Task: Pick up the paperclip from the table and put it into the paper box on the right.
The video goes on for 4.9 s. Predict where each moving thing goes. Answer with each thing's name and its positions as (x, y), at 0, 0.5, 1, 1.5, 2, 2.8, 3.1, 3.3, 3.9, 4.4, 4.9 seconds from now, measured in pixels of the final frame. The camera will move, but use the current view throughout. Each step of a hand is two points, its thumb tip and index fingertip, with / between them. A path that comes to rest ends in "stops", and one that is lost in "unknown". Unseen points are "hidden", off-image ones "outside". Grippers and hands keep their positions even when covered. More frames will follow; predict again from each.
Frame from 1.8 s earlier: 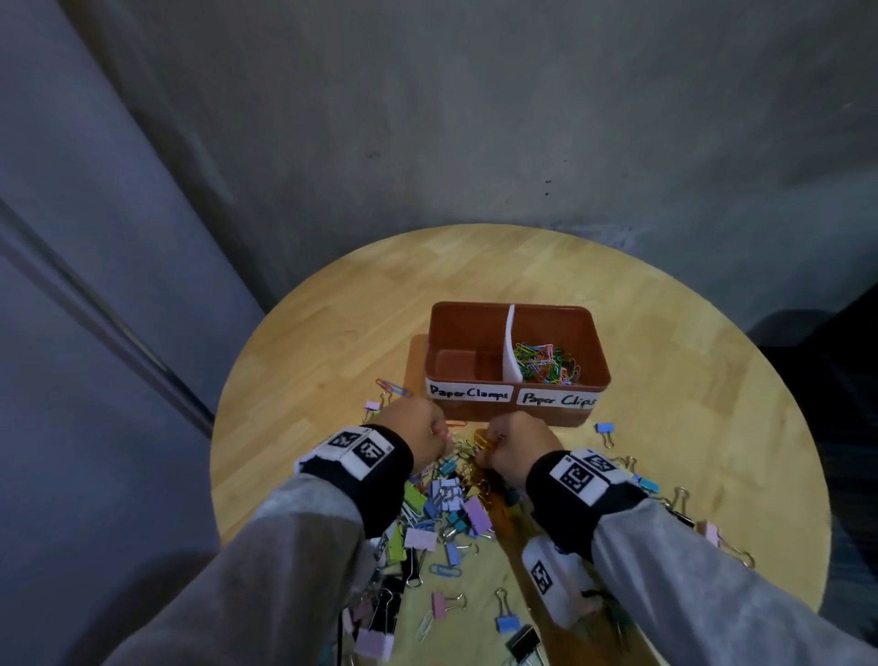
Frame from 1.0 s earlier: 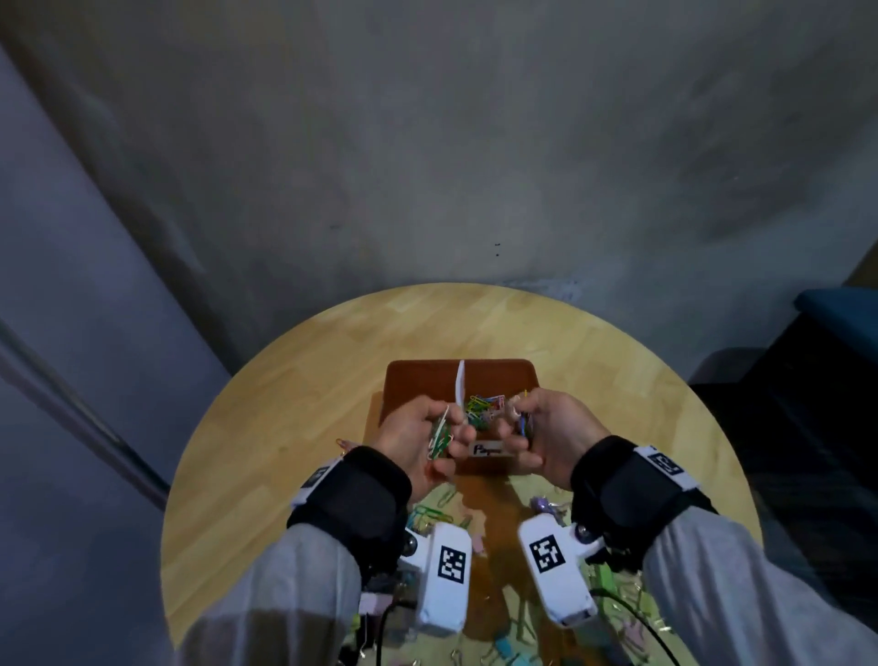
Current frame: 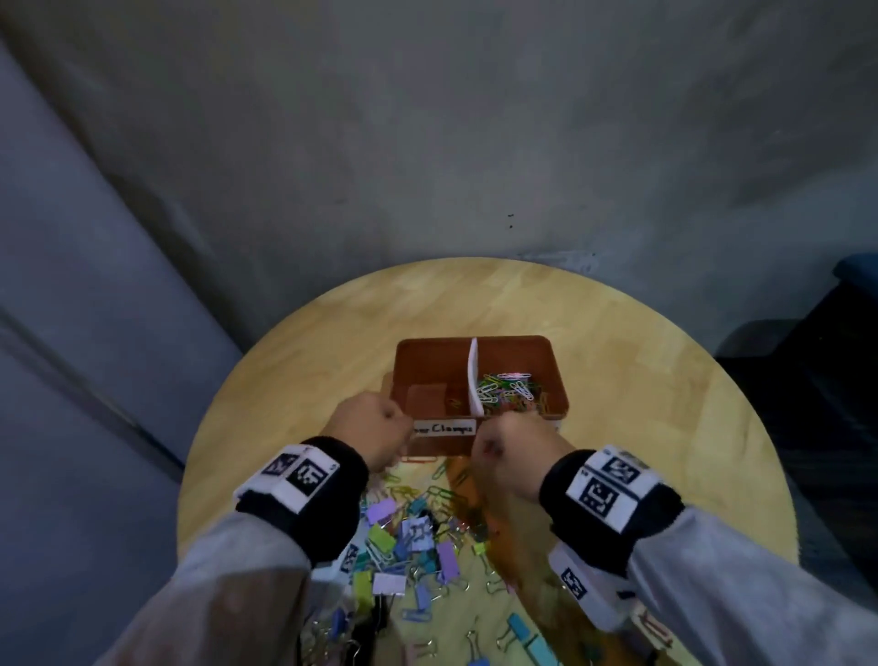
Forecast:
bunch of green and orange paperclips: hidden hidden hidden hidden hidden hidden hidden hidden (526, 478) (551, 491) hidden
left hand: (405, 418)/(412, 445) (337, 450)/(370, 419) (378, 486)/(384, 458) (355, 465)/(388, 435) (372, 474)/(410, 460) (403, 481)/(426, 472) (410, 481)/(418, 489) (414, 488)/(418, 489) (447, 459)/(437, 479) (460, 487)/(452, 482) (438, 459)/(435, 463)
right hand: (487, 449)/(479, 461) (481, 502)/(435, 463) (485, 501)/(455, 488) (485, 497)/(460, 483) (452, 516)/(420, 475) (538, 476)/(530, 486) (510, 487)/(504, 477) (511, 495)/(504, 487) (532, 480)/(538, 472) (534, 450)/(525, 468) (498, 490)/(507, 486)

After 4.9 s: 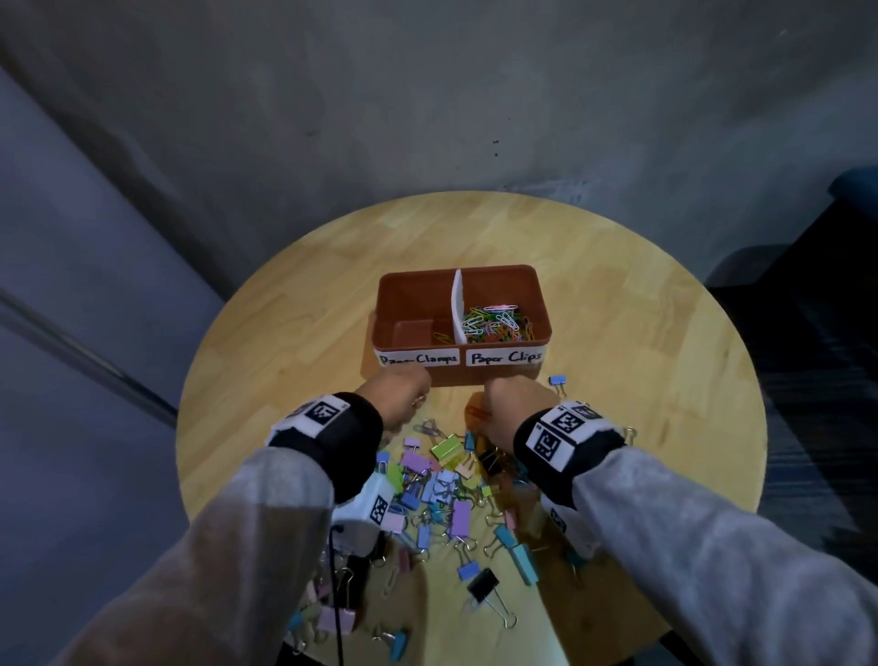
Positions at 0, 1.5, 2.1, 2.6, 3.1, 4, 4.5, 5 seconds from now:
bunch of green and orange paperclips: hidden (543, 413) (535, 410) (540, 399) (498, 330) hidden hidden hidden
left hand: (425, 389)/(422, 394) (441, 457)/(419, 437) (404, 436)/(385, 426) (435, 428)/(433, 413) (432, 423)/(423, 417) (483, 290)/(488, 293) (476, 305)/(490, 302) (455, 436)/(464, 448)
right hand: (485, 416)/(494, 412) (533, 407)/(518, 398) (541, 417)/(524, 405) (542, 402)/(527, 395) (514, 299)/(507, 288) (525, 439)/(499, 430) (520, 445)/(508, 441) (537, 452)/(530, 445)

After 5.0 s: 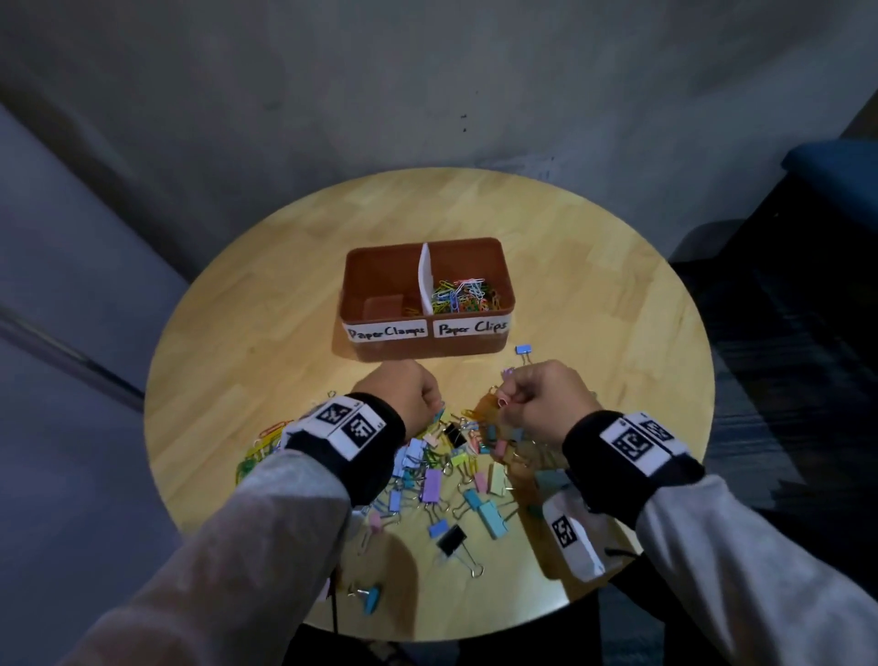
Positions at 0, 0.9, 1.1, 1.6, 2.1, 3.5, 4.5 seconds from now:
left hand: (425, 403)/(433, 415) (407, 409)/(415, 411) (411, 412)/(415, 404) (424, 389)/(422, 398) (397, 423)/(418, 425) (449, 436)/(462, 435) (475, 441)/(467, 438)
right hand: (503, 415)/(496, 409) (471, 452)/(478, 439) (467, 453)/(474, 437) (473, 456)/(468, 436) (474, 453)/(466, 441) (542, 431)/(545, 435) (530, 447)/(524, 443)

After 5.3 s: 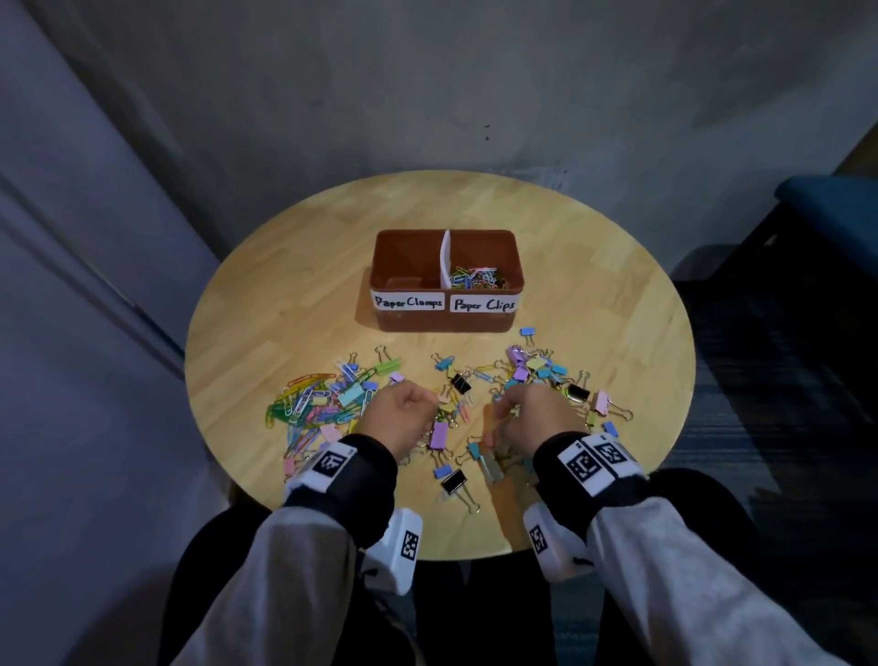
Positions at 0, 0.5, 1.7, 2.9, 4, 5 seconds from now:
left hand: (429, 404)/(437, 409) (451, 403)/(455, 410) (476, 415)/(460, 410) (477, 236)/(478, 238) (405, 424)/(418, 403) (407, 393)/(417, 392)
right hand: (510, 424)/(496, 418) (545, 392)/(529, 395) (492, 372)/(495, 374) (495, 241)/(490, 249) (511, 380)/(503, 372) (480, 394)/(472, 395)

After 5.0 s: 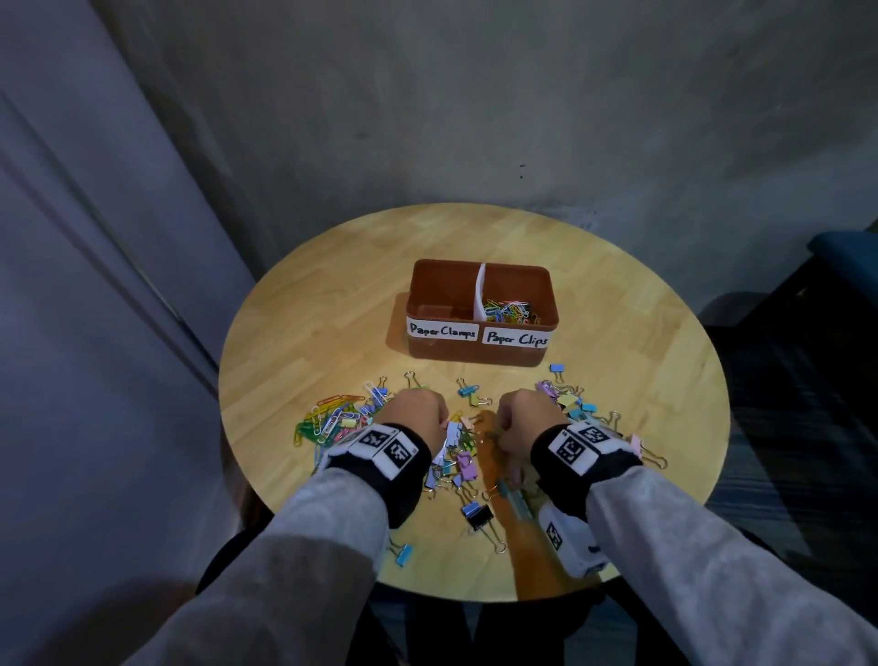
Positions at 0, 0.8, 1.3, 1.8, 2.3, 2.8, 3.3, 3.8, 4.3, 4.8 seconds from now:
small bunch of assorted paperclips: hidden hidden (545, 436) (554, 428) (562, 420) (570, 413) (562, 413) (553, 414) (544, 415) hidden
pale blue binder clip: (453, 433) (453, 433) (493, 414) (502, 400) stops
left hand: (436, 423)/(445, 422) (493, 445)/(496, 418) (499, 424)/(493, 415) (480, 391)/(484, 400) (447, 405)/(466, 409) (446, 410)/(447, 404) (461, 422)/(455, 412) (468, 391)/(469, 399) (450, 401)/(458, 414) (444, 403)/(443, 423)
right hand: (509, 429)/(501, 429) (545, 434)/(529, 432) (554, 446)/(549, 438) (506, 438)/(520, 429) (517, 415)/(514, 416) (577, 405)/(566, 397) (516, 419)/(528, 426) (518, 425)/(517, 419) (542, 403)/(544, 398) (542, 404)/(551, 419)

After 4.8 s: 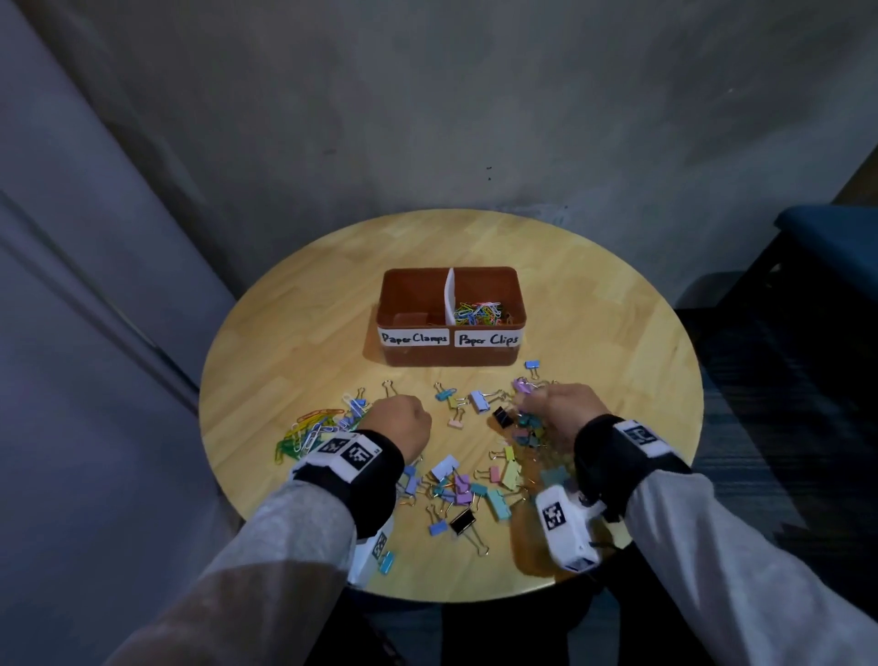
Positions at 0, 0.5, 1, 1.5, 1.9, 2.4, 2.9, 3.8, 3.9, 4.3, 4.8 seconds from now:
small bunch of assorted paperclips: hidden hidden hidden hidden hidden (545, 399) (524, 449) hidden hidden hidden hidden
large black binder clip: (462, 522) (462, 522) (462, 522) (462, 522) (462, 522) (462, 522) (462, 522) (461, 525) (465, 522) (481, 507) (479, 508)
purple binder clip: hidden hidden hidden (464, 484) (464, 484) (459, 437) (469, 450) stops
left hand: (418, 409)/(419, 429) (392, 421)/(395, 433) (425, 478)/(427, 488) (418, 470)/(434, 473) (440, 473)/(444, 466) (431, 433)/(439, 445) (357, 492)/(361, 504) (393, 529)/(387, 524) (381, 502)/(376, 501) (389, 499)/(380, 488) (404, 514)/(391, 506)
right hand: (514, 402)/(523, 416) (507, 425)/(513, 423) (503, 428)/(511, 431) (520, 431)/(508, 438) (513, 437)/(513, 436) (547, 401)/(544, 396) (510, 443)/(501, 427) (464, 494)/(458, 524) (445, 523)/(440, 542) (462, 537)/(457, 520) (478, 528)/(459, 518)

